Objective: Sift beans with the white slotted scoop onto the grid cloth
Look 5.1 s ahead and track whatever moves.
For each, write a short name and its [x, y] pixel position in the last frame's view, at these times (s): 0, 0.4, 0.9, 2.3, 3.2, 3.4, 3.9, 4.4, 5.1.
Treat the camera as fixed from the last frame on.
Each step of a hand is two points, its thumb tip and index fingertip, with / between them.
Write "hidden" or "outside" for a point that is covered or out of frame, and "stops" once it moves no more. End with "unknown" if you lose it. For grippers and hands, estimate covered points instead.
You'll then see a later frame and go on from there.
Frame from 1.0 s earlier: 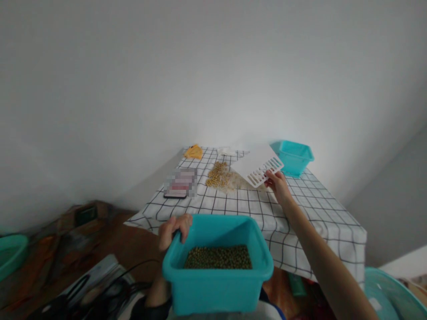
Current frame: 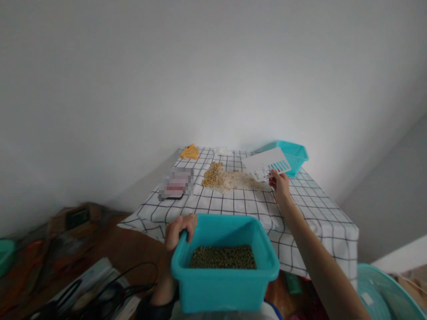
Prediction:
white slotted scoop: [267, 164] [249, 168] [238, 158] [213, 169] [235, 156] [236, 171] [230, 181] [228, 191] [250, 174]
right hand: [270, 170]/[273, 175] [256, 174]/[258, 177] [245, 166]/[246, 167] [216, 165]/[218, 166] [242, 160]/[243, 161] [248, 174]/[247, 175] [241, 182]/[242, 185] [241, 191]/[241, 193] [257, 178]/[258, 180]

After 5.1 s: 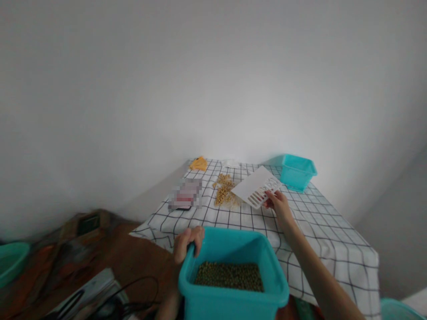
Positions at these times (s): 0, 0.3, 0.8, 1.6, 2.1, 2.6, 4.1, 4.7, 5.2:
white slotted scoop: [257, 187] [250, 188] [241, 193] [240, 198] [243, 195] [251, 189] [248, 187] [260, 181] [248, 187]
right hand: [265, 191]/[266, 194] [259, 193]/[259, 194] [250, 200]/[250, 200] [249, 204]/[249, 202] [254, 202]/[254, 199] [261, 198]/[261, 196] [258, 195]/[257, 195] [268, 190]/[268, 190] [259, 195]/[258, 194]

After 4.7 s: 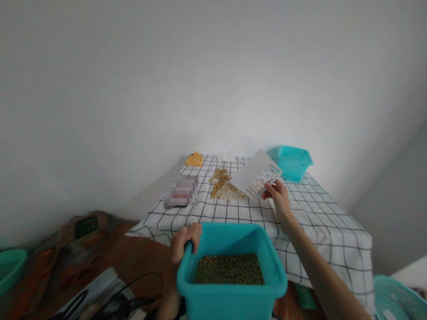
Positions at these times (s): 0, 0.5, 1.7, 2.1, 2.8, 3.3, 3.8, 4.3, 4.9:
white slotted scoop: [256, 174] [244, 181] [239, 185] [235, 196] [238, 188] [234, 196] [252, 177] [237, 185] [247, 178]
right hand: [264, 183]/[264, 182] [256, 188]/[255, 187] [252, 191]/[251, 190] [247, 199]/[244, 197] [253, 191]/[250, 190] [248, 199]/[245, 196] [264, 184]/[262, 183] [249, 193]/[248, 190] [256, 187]/[256, 187]

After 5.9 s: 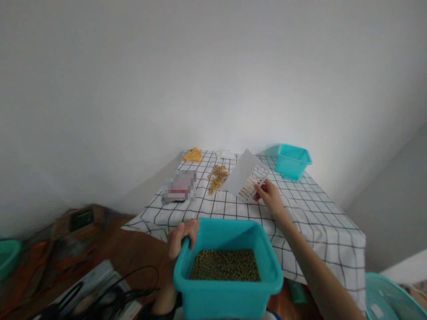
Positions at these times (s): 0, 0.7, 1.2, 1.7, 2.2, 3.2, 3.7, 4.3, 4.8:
white slotted scoop: [246, 176] [243, 175] [241, 176] [239, 177] [250, 173] [238, 184] [242, 177] [243, 176] [255, 172]

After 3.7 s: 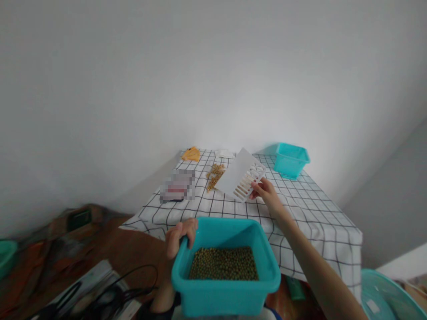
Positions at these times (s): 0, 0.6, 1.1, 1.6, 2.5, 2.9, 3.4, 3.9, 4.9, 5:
white slotted scoop: [241, 176] [241, 175] [253, 171] [244, 173] [240, 174] [240, 174] [239, 174] [235, 185] [247, 175] [245, 175]
right hand: [251, 183]/[250, 181] [249, 183]/[250, 183] [260, 179]/[260, 180] [253, 182]/[253, 184] [250, 183]/[251, 186] [251, 183]/[252, 187] [250, 184]/[251, 188] [246, 189]/[246, 189] [255, 181]/[254, 179] [253, 181]/[253, 180]

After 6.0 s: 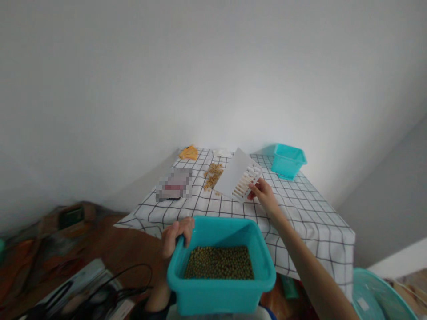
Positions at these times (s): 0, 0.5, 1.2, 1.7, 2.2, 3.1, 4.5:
white slotted scoop: [238, 175] [237, 175] [235, 175] [237, 174] [233, 178] [231, 181] [250, 171]
right hand: [248, 183]/[248, 183] [248, 184]/[248, 184] [248, 184]/[248, 186] [248, 184]/[248, 185] [246, 185]/[247, 187] [244, 187]/[243, 188] [256, 178]/[255, 173]

